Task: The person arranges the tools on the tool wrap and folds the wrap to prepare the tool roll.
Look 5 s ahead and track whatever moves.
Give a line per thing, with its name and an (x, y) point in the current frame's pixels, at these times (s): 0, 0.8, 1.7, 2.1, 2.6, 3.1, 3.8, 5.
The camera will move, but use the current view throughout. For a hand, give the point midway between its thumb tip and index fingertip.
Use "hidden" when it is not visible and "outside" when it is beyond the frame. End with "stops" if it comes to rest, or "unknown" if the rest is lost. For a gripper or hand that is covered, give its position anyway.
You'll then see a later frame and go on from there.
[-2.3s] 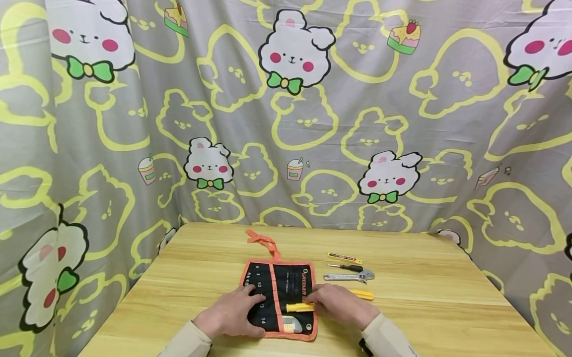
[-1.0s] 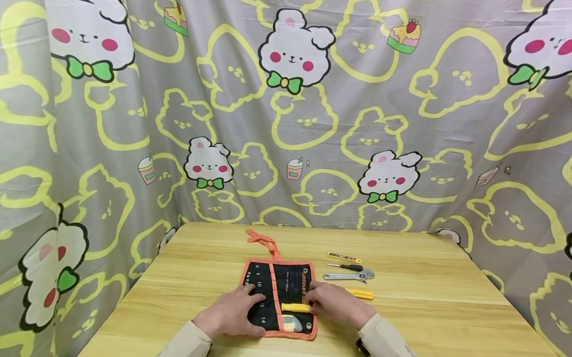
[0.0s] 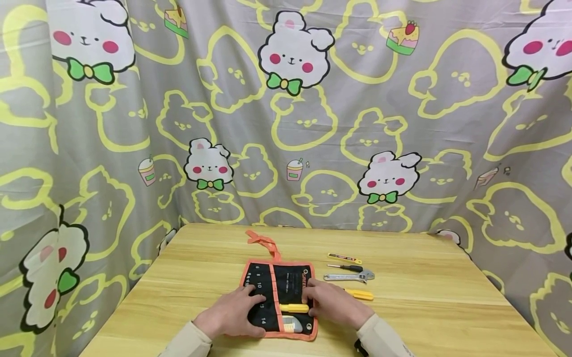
right hand: (306, 314) (302, 312) (301, 314) (295, 315) (295, 314) (291, 314) stops

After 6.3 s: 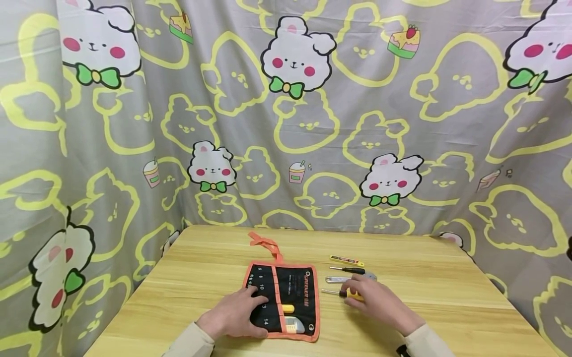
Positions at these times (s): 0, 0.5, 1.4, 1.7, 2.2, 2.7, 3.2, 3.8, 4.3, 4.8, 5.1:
yellow-handled screwdriver: (352, 295) (354, 295) (352, 295) (352, 295) (352, 295) (352, 293) (351, 291) (346, 288) (335, 293) (325, 294) (320, 296)
right hand: (344, 300) (358, 301) (366, 302) (367, 303) (367, 302) (367, 299) (367, 293) (360, 292) (348, 295) (339, 297) (335, 298)

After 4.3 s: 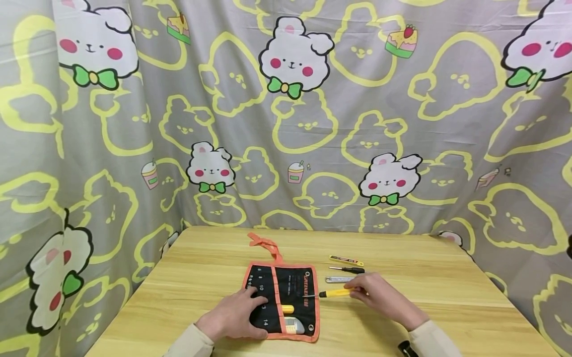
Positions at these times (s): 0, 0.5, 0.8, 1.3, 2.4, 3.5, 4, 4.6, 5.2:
yellow-handled screwdriver: (333, 294) (324, 295) (320, 296) (313, 297) (302, 298) (294, 299) stops
right hand: (348, 295) (339, 297) (335, 298) (328, 300) (316, 302) (305, 303) stops

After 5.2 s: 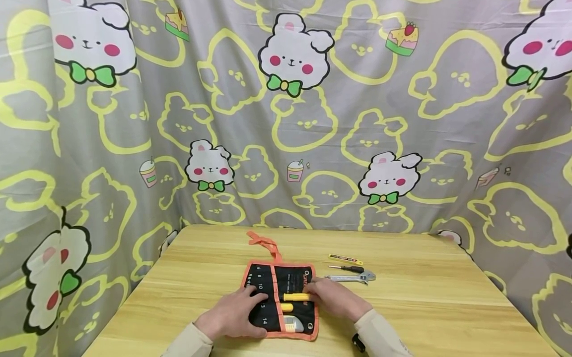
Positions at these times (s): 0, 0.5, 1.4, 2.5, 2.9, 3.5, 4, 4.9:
right hand: (306, 301) (307, 303) (302, 302) (301, 302) (299, 301) stops

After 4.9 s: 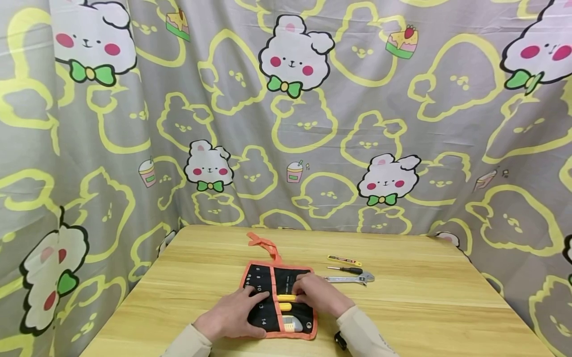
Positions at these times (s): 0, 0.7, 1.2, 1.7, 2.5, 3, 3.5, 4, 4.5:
right hand: (294, 303) (287, 302) (291, 296) (321, 285) (355, 280) (359, 286) (364, 290) stops

